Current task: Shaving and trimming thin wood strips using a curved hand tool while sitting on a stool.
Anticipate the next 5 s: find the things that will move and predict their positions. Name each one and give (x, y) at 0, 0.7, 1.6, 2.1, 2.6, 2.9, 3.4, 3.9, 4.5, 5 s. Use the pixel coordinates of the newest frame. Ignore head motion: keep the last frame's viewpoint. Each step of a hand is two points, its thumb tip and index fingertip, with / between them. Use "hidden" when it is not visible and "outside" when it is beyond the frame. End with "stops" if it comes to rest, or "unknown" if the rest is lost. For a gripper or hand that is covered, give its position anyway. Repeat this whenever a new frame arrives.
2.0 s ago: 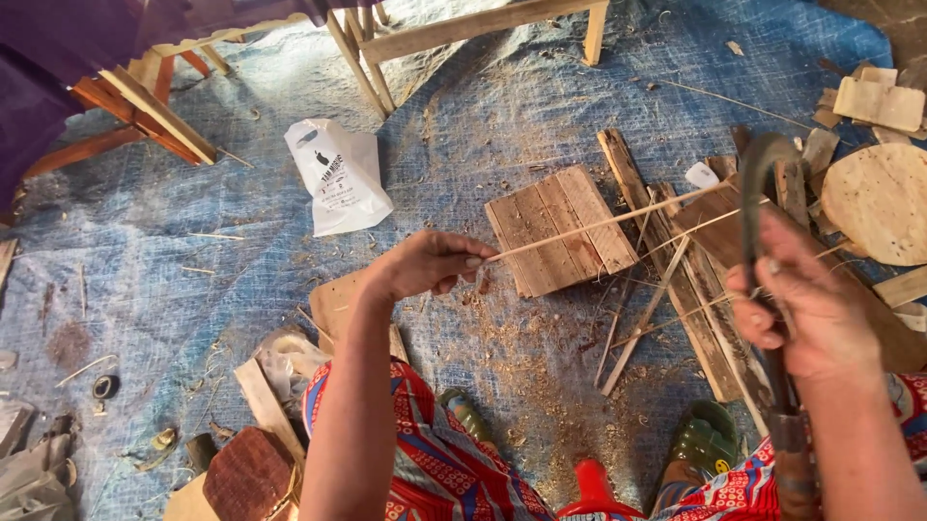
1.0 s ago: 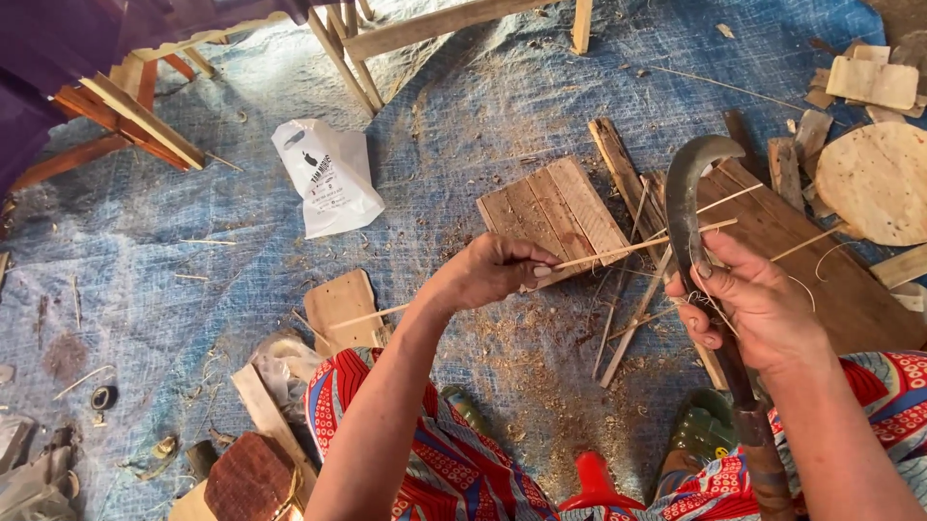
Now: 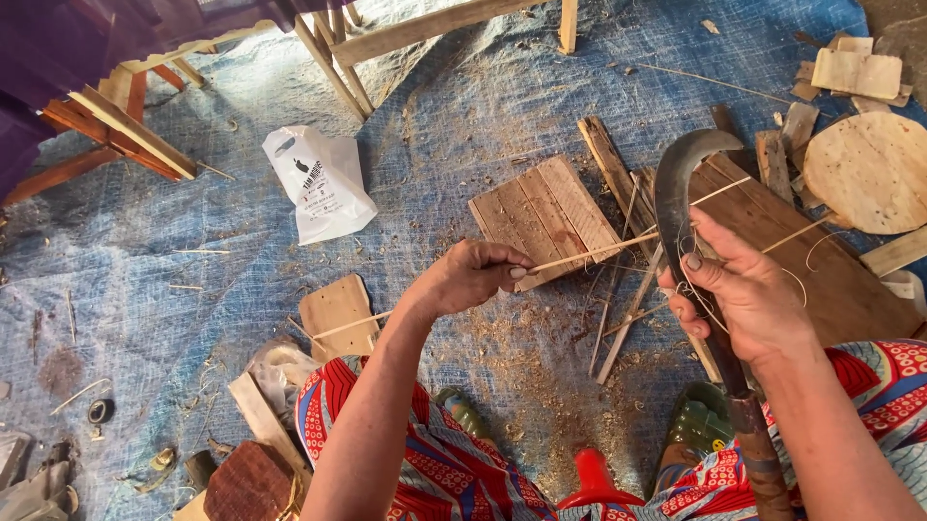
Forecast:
curved sickle knife: (714, 327) (698, 333) (603, 426) (603, 426) (603, 426) (603, 426) (591, 422) (687, 311) (682, 299) (699, 287)
long thin wood strip: (500, 278) (511, 145) (408, 156) (496, 177) (507, 269) (475, 216) (484, 185) (551, 172) (613, 223) (605, 230)
left hand: (505, 270)/(533, 270) (472, 217)/(479, 212) (440, 175)/(437, 161) (466, 180)/(474, 189) (516, 265)/(514, 279) (457, 223)/(470, 218) (454, 204)/(463, 196) (517, 193)/(525, 180) (580, 235)/(589, 230) (569, 243)/(579, 236)
right hand: (683, 266)/(689, 207) (663, 278)/(661, 232) (566, 306)/(578, 266) (605, 303)/(593, 310) (637, 294)/(629, 293) (631, 328)/(628, 319) (560, 397)/(565, 366) (680, 280)/(666, 255) (651, 269)/(643, 213) (676, 260)/(672, 209)

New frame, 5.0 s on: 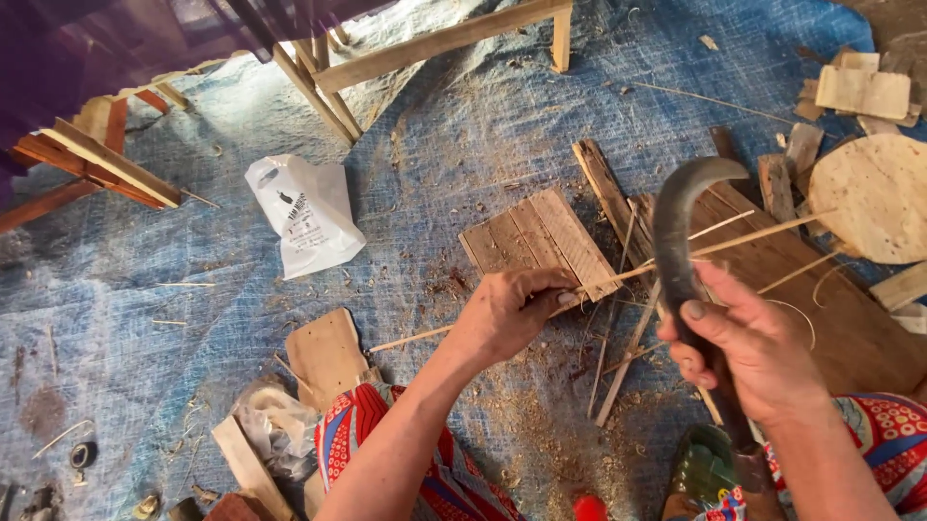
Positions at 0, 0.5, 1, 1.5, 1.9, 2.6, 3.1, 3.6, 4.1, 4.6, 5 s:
curved sickle knife: (710, 362) (713, 372) (710, 375) (796, 361) (643, 397) (770, 359) (687, 392) (809, 352) (817, 349) (694, 378) (694, 394)
long thin wood strip: (605, 281) (590, 289) (580, 286) (528, 294) (608, 291) (569, 296) (745, 262) (727, 255) (679, 244) (554, 320) (630, 319)
left hand: (567, 296)/(578, 287) (546, 300)/(557, 294) (538, 300)/(553, 289) (505, 298)/(513, 295) (564, 309)/(577, 312) (527, 310)/(545, 302) (549, 317)/(564, 314) (488, 291)/(495, 281) (489, 257)/(495, 256) (528, 269)/(528, 259) (600, 325)/(605, 309)
right hand: (683, 317)/(677, 255) (681, 314)/(667, 263) (678, 327)/(667, 265) (790, 311)/(780, 238) (615, 357)/(617, 287) (736, 312)/(733, 250) (664, 347)/(646, 272) (816, 307)/(794, 240) (818, 295)/(792, 239) (676, 327)/(652, 281) (700, 372)/(639, 297)

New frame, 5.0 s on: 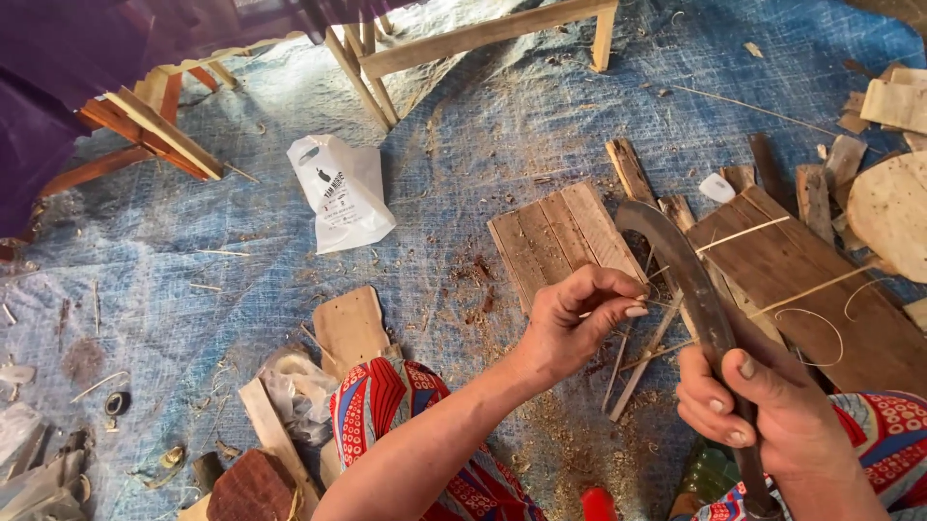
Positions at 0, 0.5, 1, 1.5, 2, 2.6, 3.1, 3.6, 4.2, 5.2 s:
curved sickle knife: (724, 362) (705, 374) (692, 374) (690, 372) (684, 374) stops
long thin wood strip: (659, 304) (663, 311) (653, 310) (651, 309) (647, 309) stops
right hand: (728, 354)/(671, 283) (678, 386)/(648, 295) (663, 378)/(637, 294) (660, 377)/(636, 297) (653, 375)/(635, 295) (647, 376)/(637, 294) (651, 382)/(639, 298) (649, 381)/(638, 299) (646, 380)/(637, 299) (648, 379)/(640, 290)

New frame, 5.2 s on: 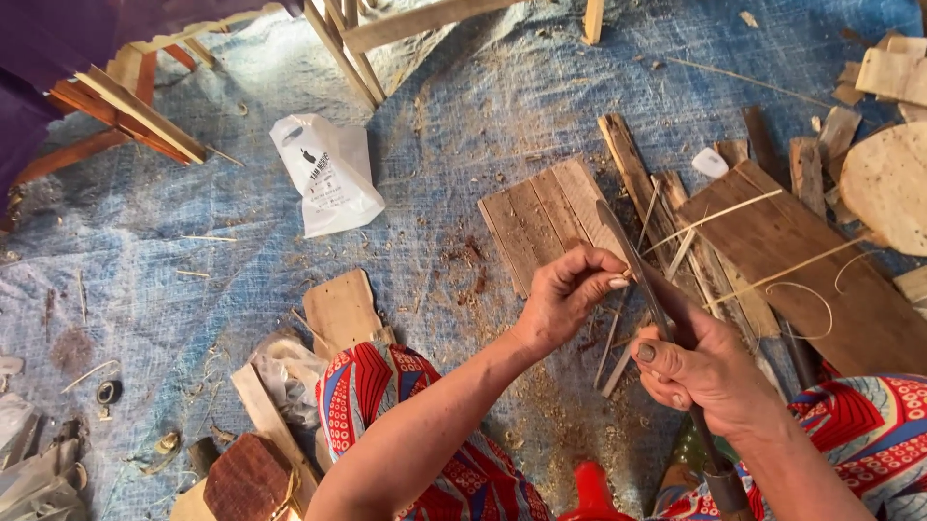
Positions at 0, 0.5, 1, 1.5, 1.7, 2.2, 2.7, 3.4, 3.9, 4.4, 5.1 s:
curved sickle knife: (672, 347) (677, 353) (669, 349) (640, 355) (645, 359) (659, 361) (686, 359) (716, 350) (765, 340) (713, 370) (751, 332)
long thin wood strip: (634, 278) (637, 282) (630, 272) (606, 270) (607, 263) (502, 217) (547, 235) (525, 213) (510, 188) (702, 277) (779, 223)
thin wood sliver: hidden hidden hidden hidden hidden (706, 148) (757, 122) (832, 180) (833, 233) hidden hidden
left hand: (615, 277)/(621, 271) (616, 283)/(621, 277) (612, 275)/(610, 267) (604, 267)/(593, 255) (603, 268)/(595, 261) (485, 188)/(493, 189) (579, 248)/(587, 246) (544, 222)/(557, 220) (489, 194)/(490, 187) (608, 270)/(617, 257) (564, 280)/(577, 295)
right hand: (639, 352)/(632, 264) (643, 356)/(631, 277) (632, 345)/(619, 271) (597, 324)/(600, 278) (598, 326)/(600, 281) (598, 331)/(611, 283) (635, 314)/(640, 273) (700, 312)/(679, 291) (788, 265)/(703, 279) (702, 333)/(688, 273) (739, 290)/(732, 258)

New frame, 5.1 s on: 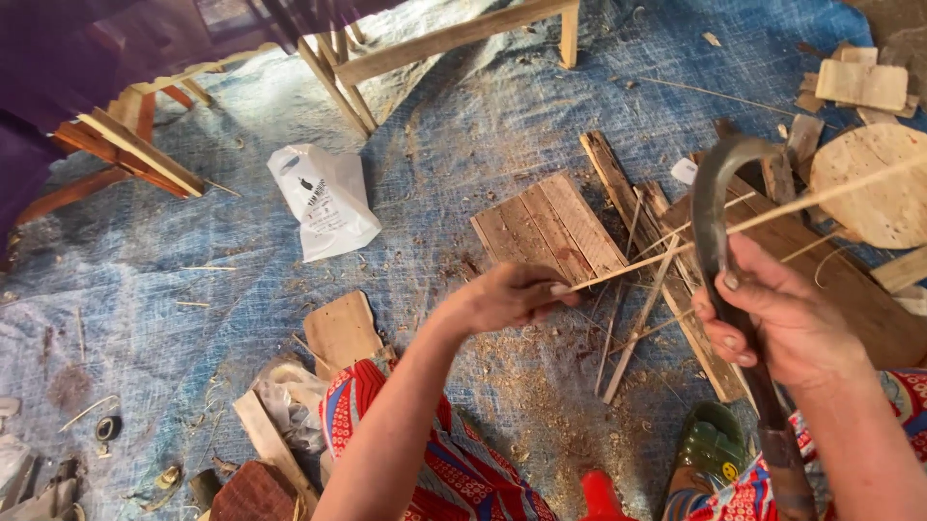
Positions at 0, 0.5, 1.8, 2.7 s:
curved sickle knife: (739, 326) (639, 321) (682, 328) (645, 322)
long thin wood strip: (753, 221) (711, 97) (675, 186) (632, 213)
left hand: (560, 287)/(573, 302) (547, 257)/(545, 281) (514, 300)/(536, 302) (544, 279)/(564, 281)
right hand: (724, 286)/(714, 257) (591, 302)/(578, 236) (635, 294)/(629, 226) (629, 298)/(615, 238)

